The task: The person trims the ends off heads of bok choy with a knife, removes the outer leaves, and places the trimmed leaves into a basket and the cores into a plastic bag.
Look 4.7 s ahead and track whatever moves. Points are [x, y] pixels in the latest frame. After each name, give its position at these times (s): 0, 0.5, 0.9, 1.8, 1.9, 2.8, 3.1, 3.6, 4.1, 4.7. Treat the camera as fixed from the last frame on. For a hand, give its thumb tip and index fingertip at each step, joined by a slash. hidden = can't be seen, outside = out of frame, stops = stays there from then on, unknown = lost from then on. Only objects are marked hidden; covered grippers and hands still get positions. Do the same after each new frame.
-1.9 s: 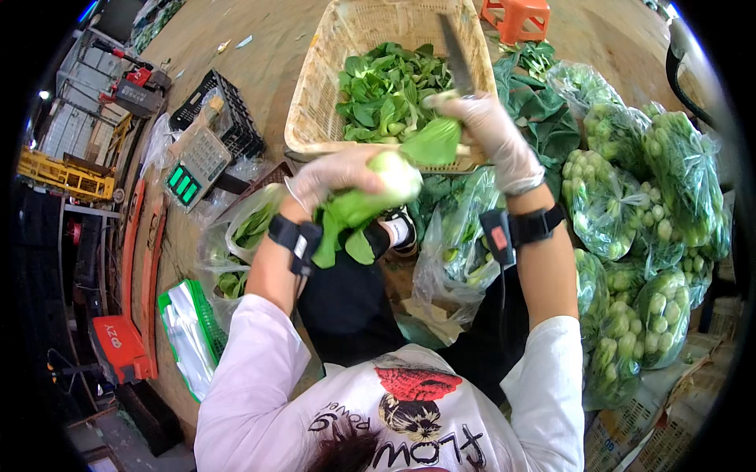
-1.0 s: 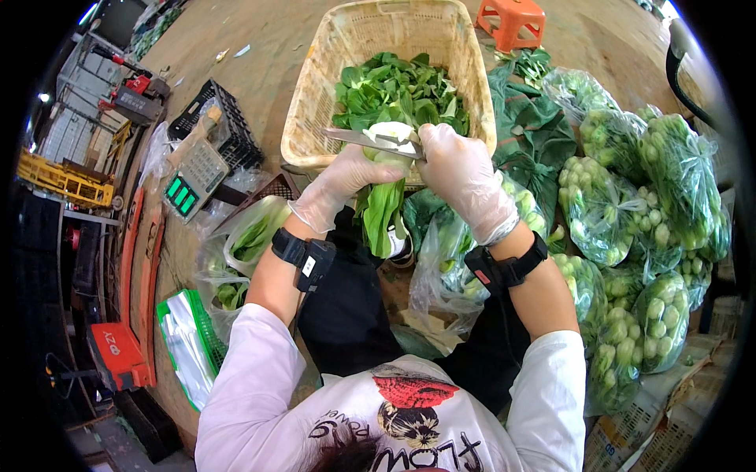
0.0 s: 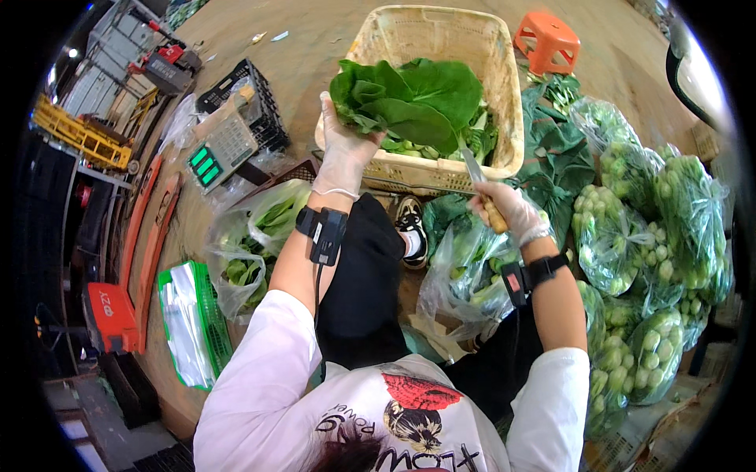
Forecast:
knife with wooden handle: [476, 175] [487, 139] [518, 119] [560, 115] [560, 108] [483, 135] [436, 130] [445, 137] [460, 134] [501, 114]
head of bok choy: [399, 104] [326, 156] [366, 123] [419, 134] [419, 133] [301, 176] [296, 180] [335, 186] [345, 181] [308, 209]
left hand: [322, 93]/[358, 87] [300, 112]/[335, 92] [303, 110]/[335, 97] [324, 99]/[369, 89] [324, 101]/[369, 89] [257, 124]/[308, 94] [268, 124]/[301, 96] [292, 113]/[353, 97] [288, 116]/[363, 92] [235, 168]/[295, 125]
right hand: [476, 185]/[474, 202] [472, 161]/[469, 166] [482, 153]/[483, 150] [508, 125]/[511, 122] [508, 128]/[511, 125] [473, 147]/[483, 145] [418, 171]/[420, 182] [417, 181]/[403, 183] [419, 176]/[425, 182] [496, 139]/[502, 136]

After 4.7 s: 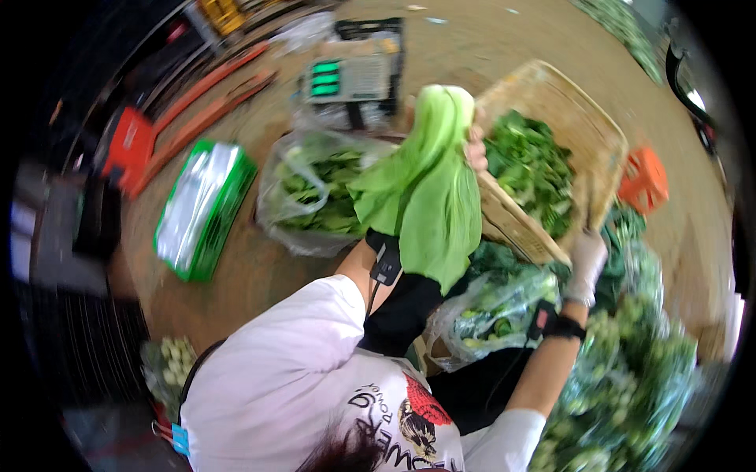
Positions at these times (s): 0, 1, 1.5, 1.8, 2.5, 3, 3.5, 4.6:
knife with wooden handle: [589, 212] [422, 161] [424, 156] [429, 157] [429, 165] [507, 317] [594, 310] [633, 296]
head of bok choy: [435, 183] [357, 164] [330, 155] [333, 154] [348, 152] hidden hidden hidden
clear plastic bag of trimmed bok choy: [319, 191] [314, 185] [321, 174] [324, 170] [345, 185] [340, 188] [363, 179] [363, 179]
clear plastic bag of untrimmed bok choy: [490, 313] [490, 313] [490, 313] [490, 313] [490, 313] [499, 323] [523, 318] [487, 305]
left hand: [402, 104]/[477, 113] [390, 173]/[388, 150] [358, 165]/[361, 148] [348, 158]/[339, 143] [340, 165]/[335, 158] [322, 153]/[313, 157] [502, 331]/[498, 329] [552, 310]/[582, 280]
right hand: [575, 228]/[579, 228] [402, 178]/[391, 190] [396, 177]/[383, 168] [402, 175]/[388, 167] [399, 185]/[395, 177] [491, 333]/[500, 329] [576, 322]/[573, 319] [613, 301]/[605, 293]

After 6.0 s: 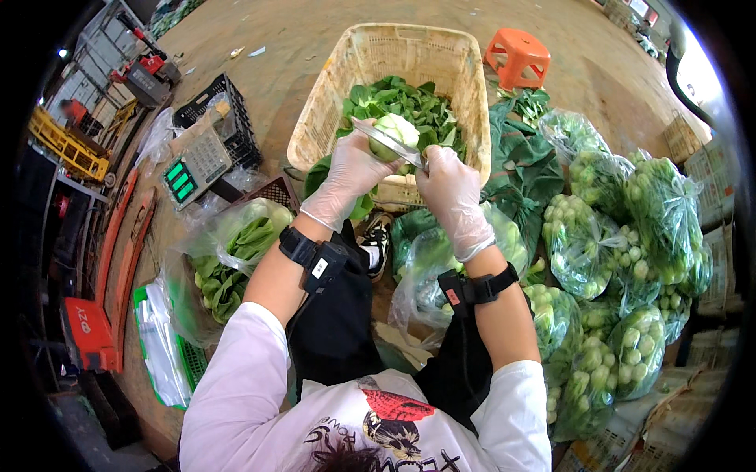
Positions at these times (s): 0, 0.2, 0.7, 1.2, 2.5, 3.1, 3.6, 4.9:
knife with wooden handle: [393, 144] [390, 141] [456, 141] [435, 103] [443, 117] [383, 153] [461, 149] [420, 165]
head of bok choy: [385, 146] [385, 145] [370, 133] [367, 171] [367, 180] [380, 162] [367, 169] [278, 192]
left hand: [410, 162]/[391, 124] [406, 161]/[389, 128] [390, 143]/[365, 115] [380, 191]/[387, 151] [380, 169]/[390, 148] [395, 178]/[399, 141] [371, 144]/[378, 132] [262, 146]/[306, 123]
right hand: [420, 163]/[432, 161] [418, 159]/[429, 157] [452, 159]/[459, 157] [430, 137]/[440, 107] [436, 140]/[449, 121] [416, 163]/[426, 161] [462, 164]/[471, 168] [403, 201]/[403, 203]

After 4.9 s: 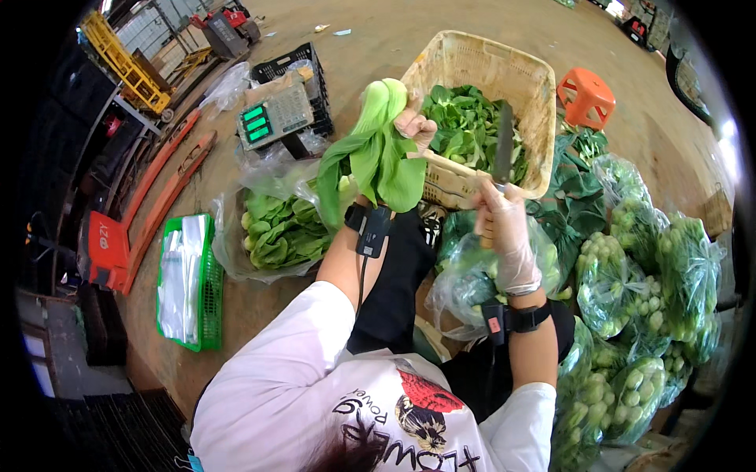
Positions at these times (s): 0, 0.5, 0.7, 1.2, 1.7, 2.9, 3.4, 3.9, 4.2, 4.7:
knife with wooden handle: [503, 156] [543, 158] [546, 131] [368, 171] [304, 195] [591, 227] [601, 236] [585, 208] [582, 204] [560, 175]
head of bok choy: [378, 144] [395, 132] [383, 143] [267, 227] [284, 198] hidden hidden hidden hidden hidden
head of bok choy: hidden hidden hidden hidden hidden hidden [466, 259] [517, 213] [538, 203] [506, 182]
clear plastic bag of trimmed bok choy: [281, 224] [281, 224] [281, 224] [281, 224] [280, 213] [294, 203] stops
clear plastic bag of untrimmed bok choy: [472, 277] [472, 277] [472, 277] [472, 277] [472, 277] [498, 271] [490, 271] [471, 277] stops
left hand: [374, 101]/[420, 93] [364, 100]/[404, 89] [326, 111]/[378, 85] [274, 239]/[275, 207] [294, 199]/[295, 186] [464, 269]/[462, 271] [449, 275]/[443, 265] [517, 210]/[530, 213] [535, 229]/[529, 236] [519, 209]/[514, 171]
right hand: [484, 182]/[481, 185] [489, 166]/[492, 164] [526, 154]/[537, 141] [344, 200]/[365, 156] [304, 215]/[304, 227] [578, 255]/[579, 250] [591, 254]/[591, 249] [563, 242]/[567, 227] [552, 215]/[551, 211] [544, 188]/[533, 187]

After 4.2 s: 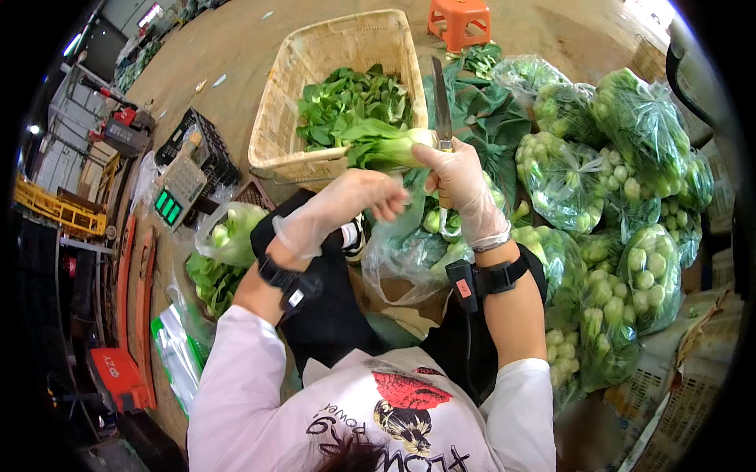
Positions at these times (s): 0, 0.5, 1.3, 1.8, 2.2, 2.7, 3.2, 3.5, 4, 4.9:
knife with wooden handle: [443, 118] [407, 105] [379, 82] [313, 131] [318, 135] [342, 92] [340, 96] [342, 91] [326, 102] [335, 98]
head of bok choy: [392, 146] [364, 143] [318, 151] [314, 149] [313, 142] [321, 125] [325, 154] [311, 159] [329, 130] [316, 168]
left hand: [393, 173]/[404, 182] [385, 162]/[371, 128] [321, 155]/[342, 128] [336, 148]/[337, 126] [335, 145]/[331, 123] [342, 138]/[322, 112] [334, 127]/[349, 132] [322, 152]/[337, 141] [345, 146]/[336, 118] [330, 157]/[341, 151]
right hand: [409, 149]/[417, 144] [391, 127]/[391, 133] [369, 100]/[391, 59] [342, 139]/[351, 130] [350, 135]/[358, 130] [337, 126]/[350, 124] [335, 124]/[343, 123] [341, 120]/[342, 116] [328, 128]/[341, 120] [341, 128]/[340, 133]

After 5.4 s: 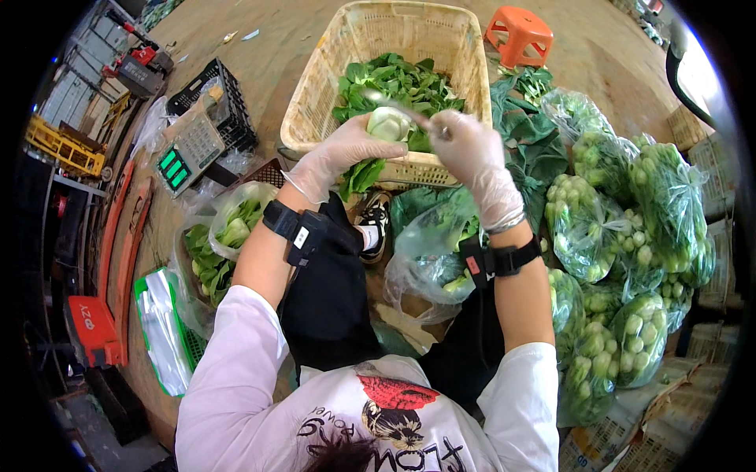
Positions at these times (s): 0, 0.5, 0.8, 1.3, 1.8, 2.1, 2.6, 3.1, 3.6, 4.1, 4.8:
knife with wooden handle: [408, 113] [432, 122] [470, 127] [440, 107] [460, 140] [436, 149] [475, 186] [469, 246] [590, 202] [587, 197] [557, 165]
head of bok choy: [380, 139] [380, 141] [388, 126] [292, 165] [177, 267] [200, 255] [235, 239] hidden hidden hidden hidden
head of bok choy: hidden hidden hidden hidden hidden hidden hidden hidden hidden [475, 226] [487, 202]
clear plastic bag of untrimmed bok choy: [432, 254] [432, 254] [432, 254] [432, 254] [432, 254] [432, 254] [432, 254] [432, 254] [525, 240] [545, 220] [497, 260]
left hand: [402, 149]/[409, 126] [400, 163]/[407, 135] [407, 150]/[403, 116] [320, 174]/[269, 143] [193, 269]/[180, 266] [222, 261]/[222, 261] [248, 252]/[245, 240] [269, 237]/[284, 225] [467, 215]/[471, 210] [481, 203]/[475, 194] [491, 226]/[495, 172]
right hand: [434, 133]/[441, 123] [454, 151]/[461, 150] [458, 141]/[471, 145] [429, 139]/[433, 143] [448, 174]/[449, 173] [431, 185]/[433, 182] [463, 213]/[470, 214] [467, 269]/[489, 247] [577, 211]/[564, 205] [579, 207]/[564, 203] [536, 199]/[538, 180]

